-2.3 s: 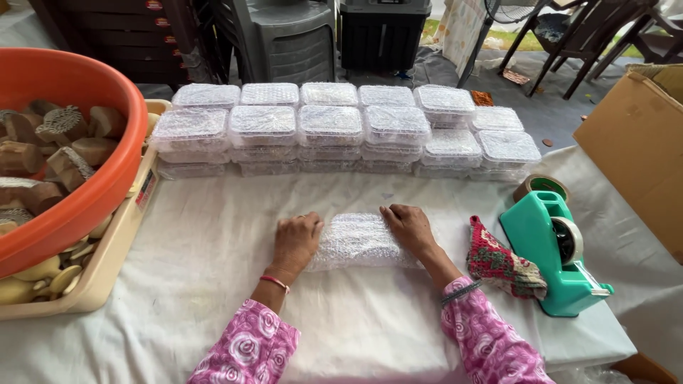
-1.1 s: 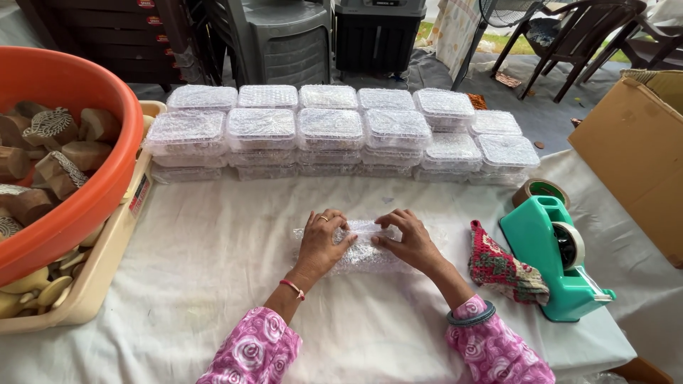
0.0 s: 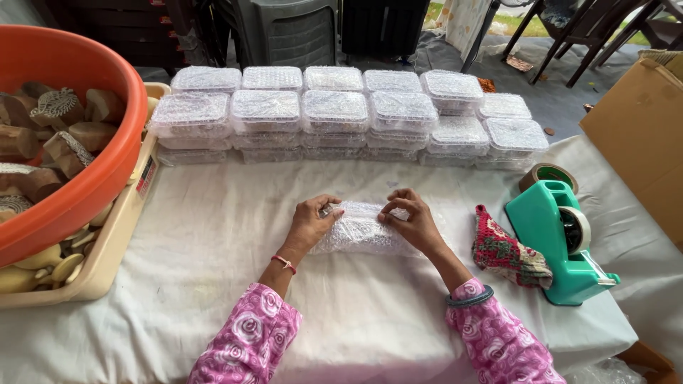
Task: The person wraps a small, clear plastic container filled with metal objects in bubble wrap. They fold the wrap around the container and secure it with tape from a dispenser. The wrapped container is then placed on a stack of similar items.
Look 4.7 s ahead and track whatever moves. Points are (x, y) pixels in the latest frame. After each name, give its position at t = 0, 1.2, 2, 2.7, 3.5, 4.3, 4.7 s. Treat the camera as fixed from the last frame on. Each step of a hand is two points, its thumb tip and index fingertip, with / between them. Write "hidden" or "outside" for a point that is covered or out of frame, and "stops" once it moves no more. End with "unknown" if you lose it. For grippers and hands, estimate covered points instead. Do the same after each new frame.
left hand: (344, 214)/(339, 201) (343, 214)/(335, 215) (341, 255)/(341, 229) (301, 219)/(286, 209) (360, 252)/(351, 213) (371, 244)/(361, 208) (370, 251)/(360, 212)
right hand: (378, 217)/(383, 214) (394, 212)/(394, 192) (369, 254)/(366, 214) (368, 253)/(364, 214) (368, 253)/(364, 214) (368, 256)/(365, 215) (386, 256)/(383, 211)

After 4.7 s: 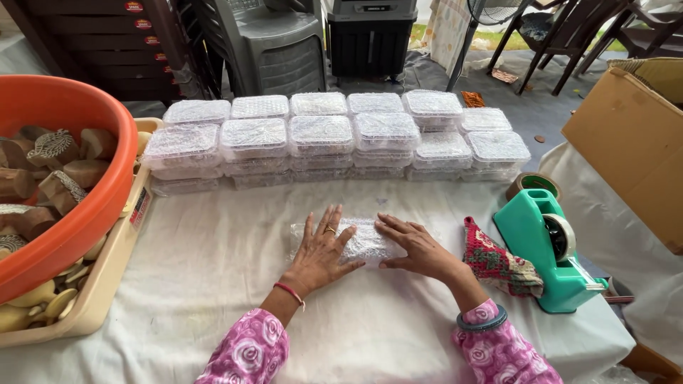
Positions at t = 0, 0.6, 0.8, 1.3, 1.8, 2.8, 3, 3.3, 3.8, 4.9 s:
left hand: (365, 262)/(355, 224) (363, 261)/(351, 224) (363, 261)/(352, 225) (361, 259)/(350, 226) (369, 256)/(361, 226) (363, 252)/(358, 224) (362, 252)/(359, 225) (363, 251)/(360, 225) (360, 247)/(358, 222) (358, 248)/(357, 220)
right hand: (381, 267)/(376, 222) (395, 231)/(394, 218) (405, 222)/(406, 221) (373, 255)/(371, 223) (373, 252)/(372, 220) (391, 224)/(392, 222) (392, 225)/(392, 225) (413, 216)/(421, 214) (408, 238)/(410, 230) (598, 262)/(594, 265)

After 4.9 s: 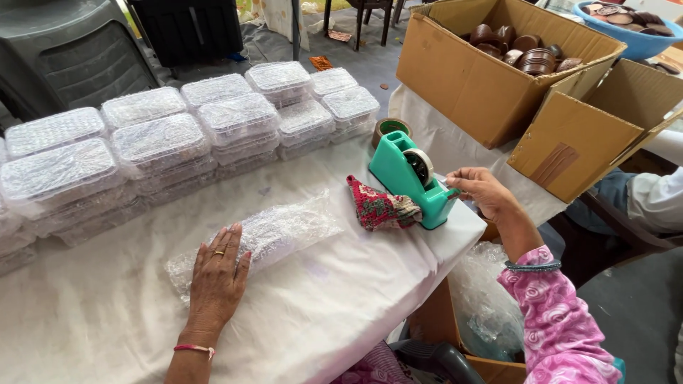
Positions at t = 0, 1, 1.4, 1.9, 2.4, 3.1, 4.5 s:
strip of clear tape: (442, 179) (461, 202) (350, 219) (251, 225) (256, 222) hidden hidden
right hand: (448, 180)/(447, 183) (464, 209)/(465, 209) (356, 223)/(360, 219) (255, 225)/(262, 219) (257, 226)/(257, 216) (268, 211)/(263, 199) (335, 189)/(337, 184)

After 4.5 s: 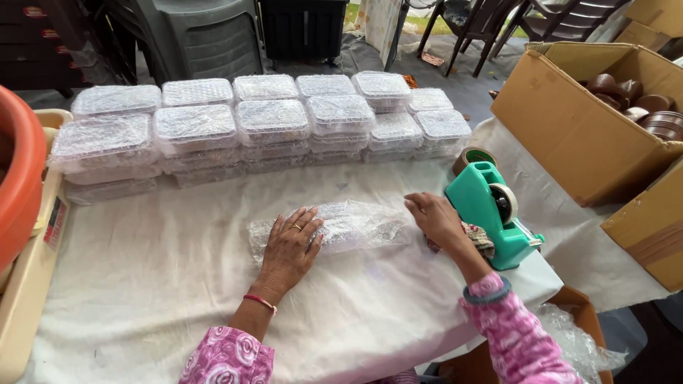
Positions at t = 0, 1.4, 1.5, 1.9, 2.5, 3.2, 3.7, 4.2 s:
bubble-wrapped plastic container: (326, 229) (327, 229) (326, 226) (316, 226) (320, 225) (307, 233) (312, 228) (314, 228)
left hand: (321, 237)/(321, 221) (323, 235)/(322, 219) (324, 235)/(319, 216) (274, 258)/(253, 214) (277, 251)/(272, 234) (273, 230)/(259, 221) (273, 218)/(267, 215) (277, 233)/(269, 203)
right hand: (408, 203)/(409, 199) (367, 216)/(367, 192) (346, 227)/(338, 206) (334, 231)/(326, 210) (334, 232)/(326, 211) (298, 263)/(290, 235) (287, 242)/(289, 238) (296, 243)/(290, 217)

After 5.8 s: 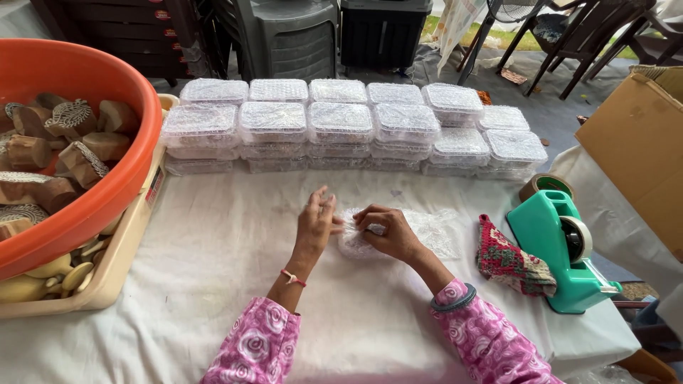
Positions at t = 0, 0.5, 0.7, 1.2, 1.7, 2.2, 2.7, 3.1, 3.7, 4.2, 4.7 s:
strip of clear tape: hidden hidden hidden hidden hidden hidden hidden hidden (603, 267) (613, 283) (612, 292)
left hand: (330, 198)/(322, 189) (353, 232)/(344, 209) (357, 233)/(344, 209) (359, 236)/(357, 220) (352, 230)/(351, 213) (360, 238)/(355, 217) stops
right hand: (366, 234)/(358, 229) (365, 221)/(361, 217) (358, 235)/(358, 221) (374, 221)/(368, 211) (372, 247)/(368, 239) (367, 239)/(368, 220) (386, 248)/(386, 227) (617, 267)/(620, 264) (609, 271)/(604, 274) (623, 289)/(620, 291) (622, 303)/(620, 300)

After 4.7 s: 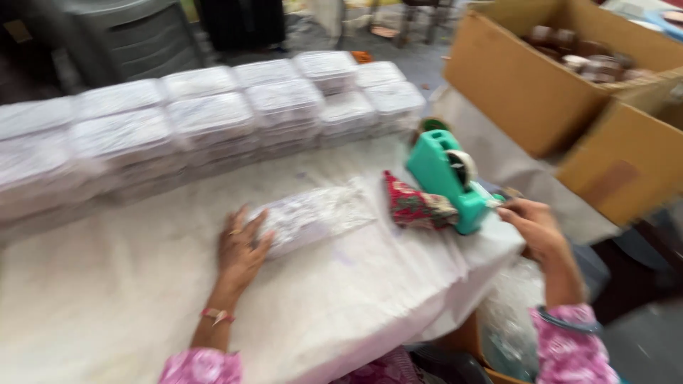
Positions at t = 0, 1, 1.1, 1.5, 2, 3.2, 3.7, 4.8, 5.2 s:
strip of clear tape: (493, 207) (274, 213) (275, 213) (278, 214) hidden hidden hidden hidden hidden
left hand: (272, 234)/(266, 212) (281, 231)/(271, 208) (282, 230)/(271, 208) (282, 231)/(272, 208) (281, 231)/(272, 208) (331, 223)/(322, 200) (330, 222)/(321, 199) (332, 224)/(321, 200) (330, 225)/(327, 205)
right hand: (501, 213)/(500, 211) (274, 215)/(284, 212) (276, 215)/(284, 212) (276, 219)/(284, 213) (309, 199)/(313, 170) (326, 205)/(326, 179) (338, 206)/(329, 201) (337, 221)/(333, 216) (338, 218)/(338, 183)

